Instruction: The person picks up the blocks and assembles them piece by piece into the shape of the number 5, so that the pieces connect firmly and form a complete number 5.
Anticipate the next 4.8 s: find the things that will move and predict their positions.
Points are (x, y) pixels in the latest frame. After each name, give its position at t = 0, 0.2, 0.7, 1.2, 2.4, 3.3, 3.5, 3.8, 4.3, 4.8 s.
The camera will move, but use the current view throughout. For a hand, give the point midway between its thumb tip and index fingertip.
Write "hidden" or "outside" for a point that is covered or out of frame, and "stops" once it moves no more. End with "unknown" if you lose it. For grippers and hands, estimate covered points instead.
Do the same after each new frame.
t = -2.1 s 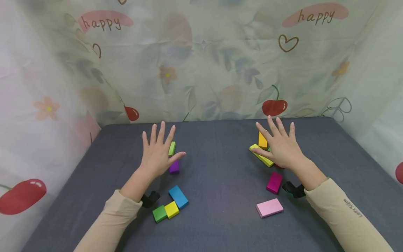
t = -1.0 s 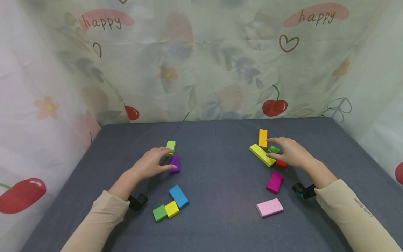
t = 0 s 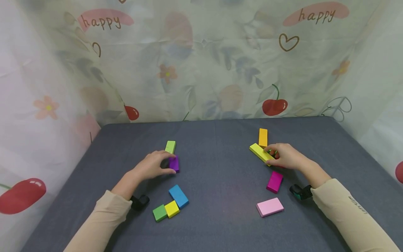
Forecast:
long yellow block: (262, 155) (262, 154) (261, 154) (259, 153) (242, 150) (229, 153) (228, 153) (225, 152) (222, 149) (221, 147)
right hand: (263, 156) (262, 157) (262, 156) (261, 154) (246, 151) (233, 152) (232, 152) (229, 151) (226, 148) (225, 146)

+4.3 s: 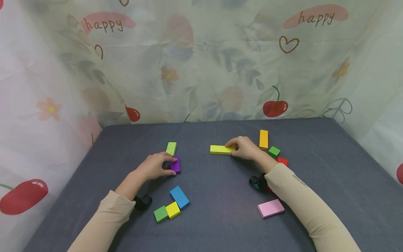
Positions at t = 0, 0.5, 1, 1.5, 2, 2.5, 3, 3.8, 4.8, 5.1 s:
purple block: (176, 165) (176, 165) (176, 165) (176, 165) (178, 164) (188, 156) (196, 153) (203, 152) stops

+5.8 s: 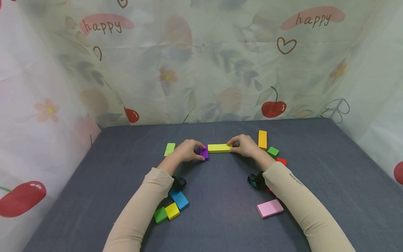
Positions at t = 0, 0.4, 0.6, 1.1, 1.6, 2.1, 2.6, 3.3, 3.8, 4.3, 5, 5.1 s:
small green square block: (273, 152) (273, 152) (273, 152) (273, 152) (273, 152) (273, 152) (272, 151) (262, 147) (252, 149) (247, 149) (240, 149) (240, 149)
right hand: (228, 146) (227, 146) (227, 146) (235, 142) (258, 142) (267, 151) (267, 150) (257, 146) (248, 148) (243, 148) (237, 147) (236, 147)

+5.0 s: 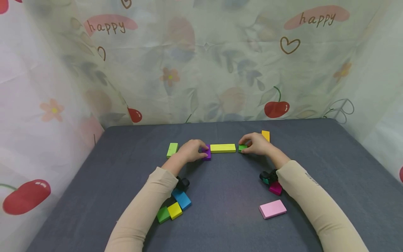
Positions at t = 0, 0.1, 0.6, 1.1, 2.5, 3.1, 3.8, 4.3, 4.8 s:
lime green block: (172, 150) (172, 150) (172, 150) (172, 150) (172, 150) (174, 150) (174, 150) (181, 151) (187, 154)

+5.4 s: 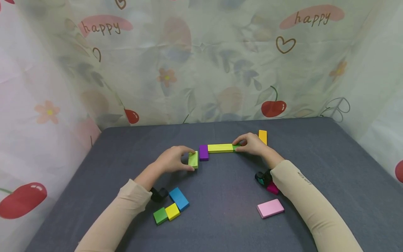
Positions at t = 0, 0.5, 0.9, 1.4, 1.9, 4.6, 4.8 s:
lime green block: (193, 160) (197, 163) (201, 166) (204, 167) stops
left hand: (196, 160) (200, 163) (203, 166) (206, 167) (206, 168) (204, 161) (203, 159)

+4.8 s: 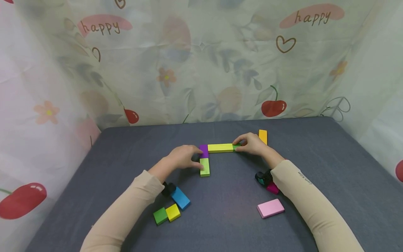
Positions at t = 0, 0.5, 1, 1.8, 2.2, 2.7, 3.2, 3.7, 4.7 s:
long orange block: (263, 137) (263, 137) (263, 137) (262, 140) (261, 140) (261, 139) (260, 138) (254, 138) (236, 154)
right hand: (234, 146) (234, 146) (244, 138) (259, 140) (258, 140) (260, 141) (261, 139) (257, 140) (241, 153)

